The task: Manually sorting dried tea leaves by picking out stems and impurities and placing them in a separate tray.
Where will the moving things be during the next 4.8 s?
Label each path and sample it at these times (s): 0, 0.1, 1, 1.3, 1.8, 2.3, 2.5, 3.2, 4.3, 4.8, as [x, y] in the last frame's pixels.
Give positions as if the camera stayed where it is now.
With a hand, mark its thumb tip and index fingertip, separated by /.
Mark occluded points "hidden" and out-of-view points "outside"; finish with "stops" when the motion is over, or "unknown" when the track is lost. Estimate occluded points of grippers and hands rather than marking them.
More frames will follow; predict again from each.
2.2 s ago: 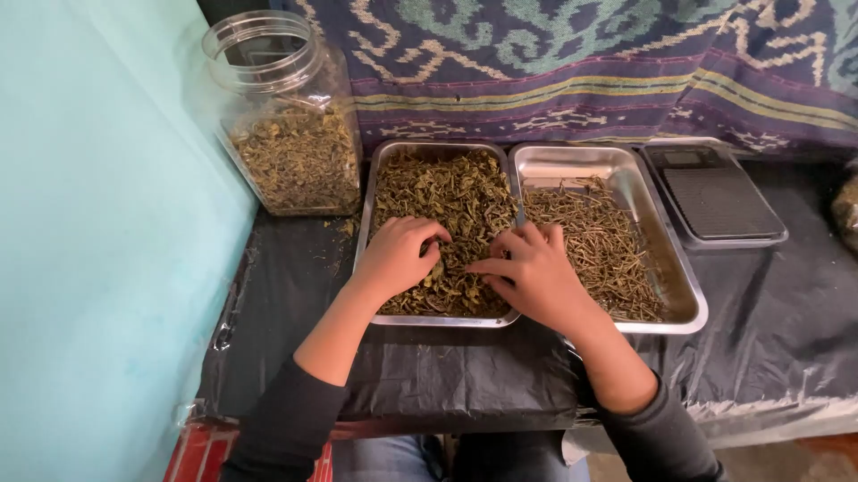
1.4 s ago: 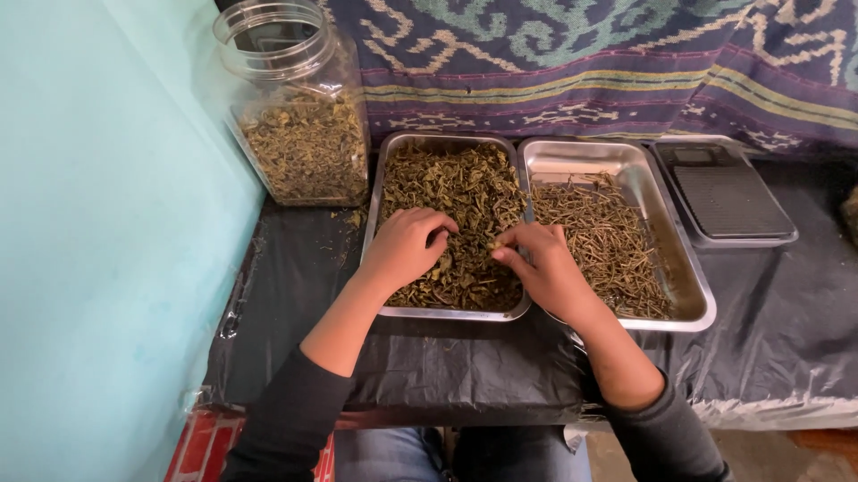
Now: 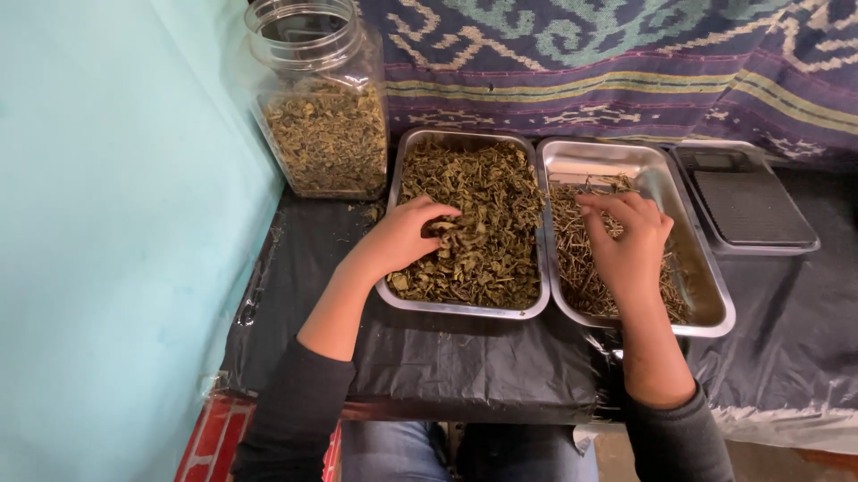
small dried tea stem: hidden hidden [463, 221] [481, 226] [592, 209] hidden hidden hidden hidden hidden
left hand: [437, 242]/[456, 214] [457, 237]/[469, 200] [460, 225]/[460, 218] [478, 223]/[478, 225] [473, 242]/[472, 233] [478, 242]/[473, 245] [463, 214]/[466, 215] [443, 290]/[429, 270] [463, 305]/[469, 282] [469, 242]/[456, 241]
right hand: [584, 208]/[579, 200] [584, 210]/[579, 201] [586, 210]/[578, 202] [522, 242]/[525, 227] [593, 210]/[604, 226] [571, 215]/[593, 213] [564, 217]/[570, 208] [567, 216]/[568, 207] [562, 219]/[575, 231] [577, 213]/[584, 210]

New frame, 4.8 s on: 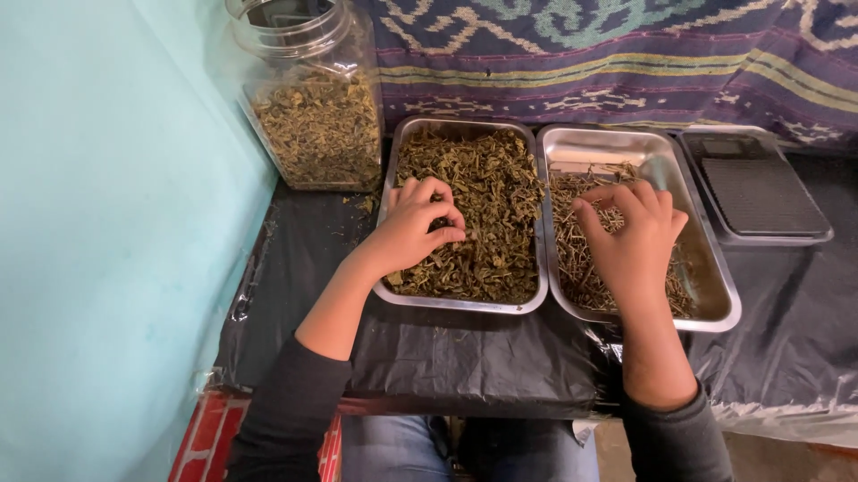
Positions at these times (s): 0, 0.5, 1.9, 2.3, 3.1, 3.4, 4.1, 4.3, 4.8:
left hand: [467, 234]/[454, 233] [452, 271]/[454, 275] [479, 244]/[478, 240] [482, 251]/[481, 245] [458, 288]/[450, 281] [456, 257]/[443, 258] [475, 224]/[465, 223] [452, 202]/[451, 202] [464, 234]/[463, 229]
right hand: [579, 203]/[586, 200] [572, 206]/[576, 203] [518, 236]/[514, 218] [503, 250]/[509, 241] [605, 202]/[629, 188] [607, 200]/[627, 189] [605, 200]/[618, 189] stops

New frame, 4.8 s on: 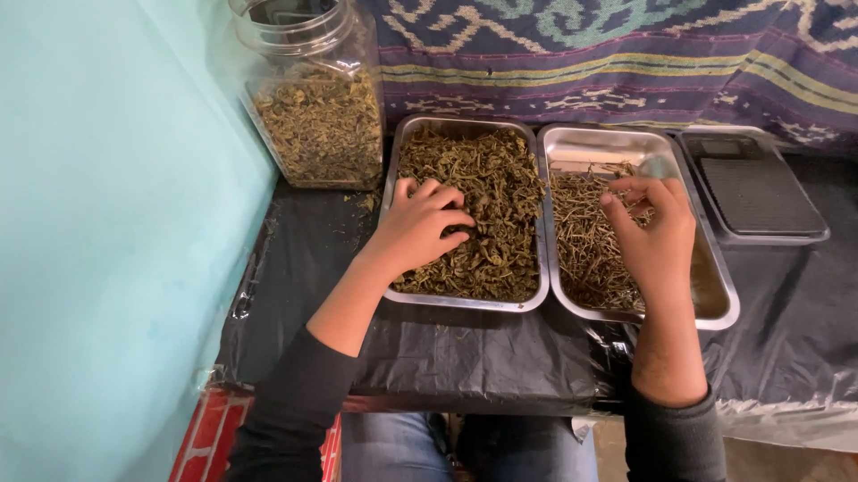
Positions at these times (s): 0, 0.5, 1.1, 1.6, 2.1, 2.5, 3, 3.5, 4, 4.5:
small dried tea stem: hidden hidden [482, 228] [501, 239] hidden hidden hidden hidden hidden hidden
small dried tea stem: hidden hidden hidden hidden hidden hidden hidden [441, 251] [454, 240] [474, 242]
left hand: [465, 233]/[464, 229] [462, 233]/[459, 239] [478, 227]/[479, 227] [502, 243]/[498, 235] [443, 258]/[465, 244] [466, 210]/[475, 177] [424, 247]/[412, 259] [439, 246]/[426, 257] [454, 236]/[441, 247] [470, 243]/[465, 245]
right hand: [604, 199]/[614, 188] [603, 202]/[613, 191] [589, 208]/[593, 197] [503, 244]/[506, 241] [615, 203]/[630, 169] [601, 206]/[616, 180] [599, 204]/[608, 185] [601, 200]/[606, 184] [588, 208]/[590, 194] [496, 250]/[494, 235]

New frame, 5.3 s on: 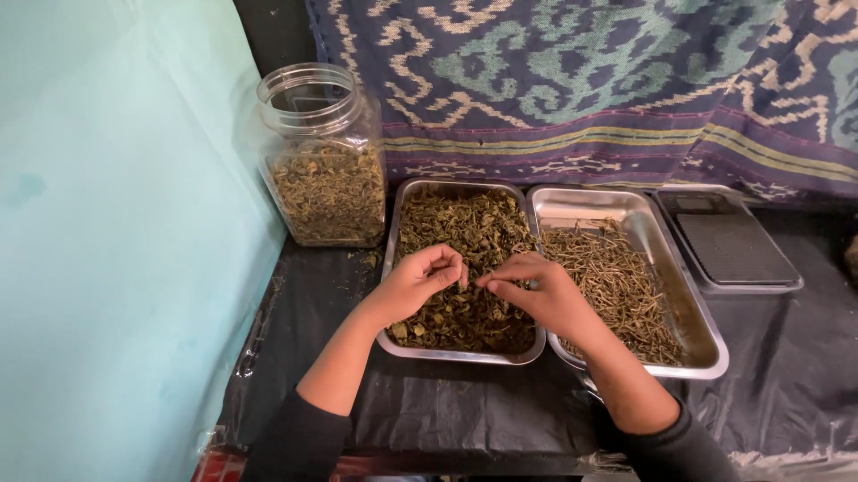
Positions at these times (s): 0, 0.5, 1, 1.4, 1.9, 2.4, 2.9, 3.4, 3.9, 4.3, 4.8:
small dried tea stem: hidden hidden hidden hidden hidden hidden hidden hidden [475, 238] [502, 274] [584, 250]
left hand: [465, 266]/[463, 281] [446, 288]/[469, 281] [487, 283]/[465, 273] [478, 277]/[467, 283] [497, 279]/[492, 281] [470, 277]/[478, 251] [456, 253]/[468, 242] [455, 237]/[460, 243] [470, 233]/[469, 242] [500, 275]/[489, 274] [448, 229]/[450, 229]
right hand: [492, 284]/[483, 283] [587, 252]/[587, 218] [577, 248]/[579, 229] [575, 249]/[580, 231] [510, 284]/[509, 268] [529, 278]/[525, 268] [547, 261]/[540, 256] [543, 263]/[540, 258] [540, 261]/[536, 257] [519, 278]/[515, 263] [586, 258]/[596, 254]

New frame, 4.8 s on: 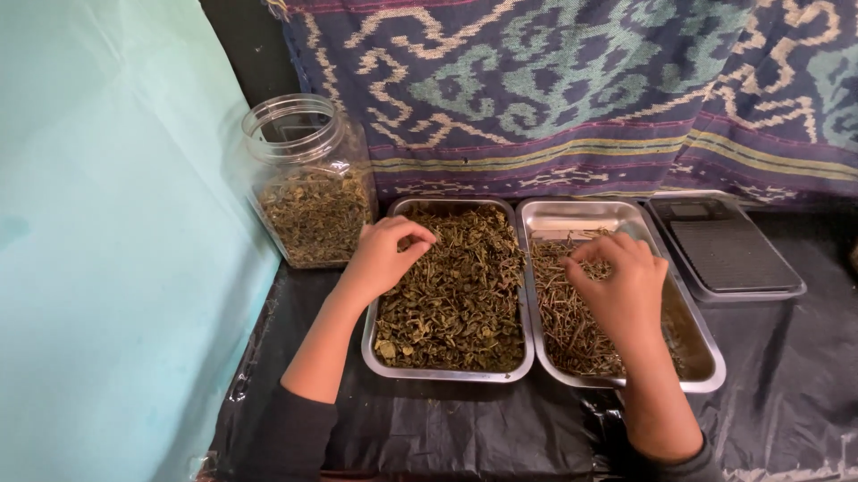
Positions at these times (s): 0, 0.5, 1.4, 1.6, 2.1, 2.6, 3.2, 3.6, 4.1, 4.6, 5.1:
small dried tea stem: hidden hidden [494, 288] [540, 269] hidden hidden hidden hidden hidden hidden hidden
small dried tea stem: hidden hidden hidden hidden hidden hidden [494, 294] [555, 252] hidden hidden hidden
left hand: [428, 245]/[431, 245] [425, 273]/[421, 275] [456, 270]/[451, 272] [437, 244]/[435, 247] [447, 243]/[440, 250] [449, 250]/[440, 255] [492, 296]/[494, 297] [407, 229]/[409, 229] [410, 263]/[410, 261] [411, 265]/[411, 265] [413, 269]/[412, 268]
right hand: [568, 266]/[577, 262] [559, 264]/[571, 250] [497, 293]/[499, 285] [544, 267]/[548, 266] [557, 260]/[568, 243] [548, 260]/[555, 246] [499, 298]/[496, 291] [555, 255]/[565, 256] [546, 257]/[554, 267] [538, 258]/[545, 267] [535, 259]/[540, 268]

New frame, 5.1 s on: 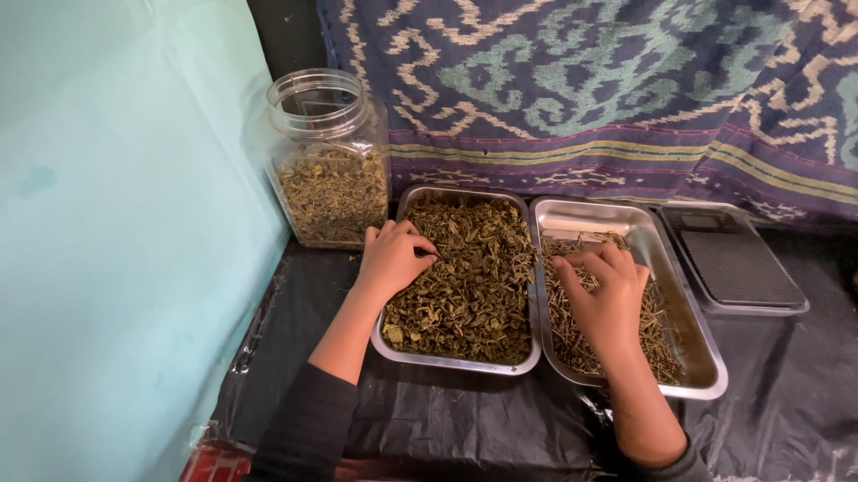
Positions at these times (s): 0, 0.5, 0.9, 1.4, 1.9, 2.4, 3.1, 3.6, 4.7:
small dried tea stem: hidden [445, 258] [477, 280] hidden hidden hidden hidden hidden hidden
small dried tea stem: hidden hidden hidden hidden [470, 273] [545, 269] hidden hidden hidden
left hand: [430, 255]/[428, 255] [443, 256]/[439, 257] [473, 283]/[472, 279] [453, 263]/[448, 259] [464, 273]/[460, 276] [475, 291]/[471, 286] [498, 320]/[488, 305] [499, 318]/[491, 318] [458, 284]/[448, 289]
right hand: [558, 255]/[562, 264] [559, 256]/[562, 265] [511, 289]/[509, 268] [590, 267]/[594, 244] [567, 265]/[569, 246] [552, 273]/[556, 269] [586, 258]/[591, 246] [571, 263]/[574, 248] [564, 266]/[557, 259]

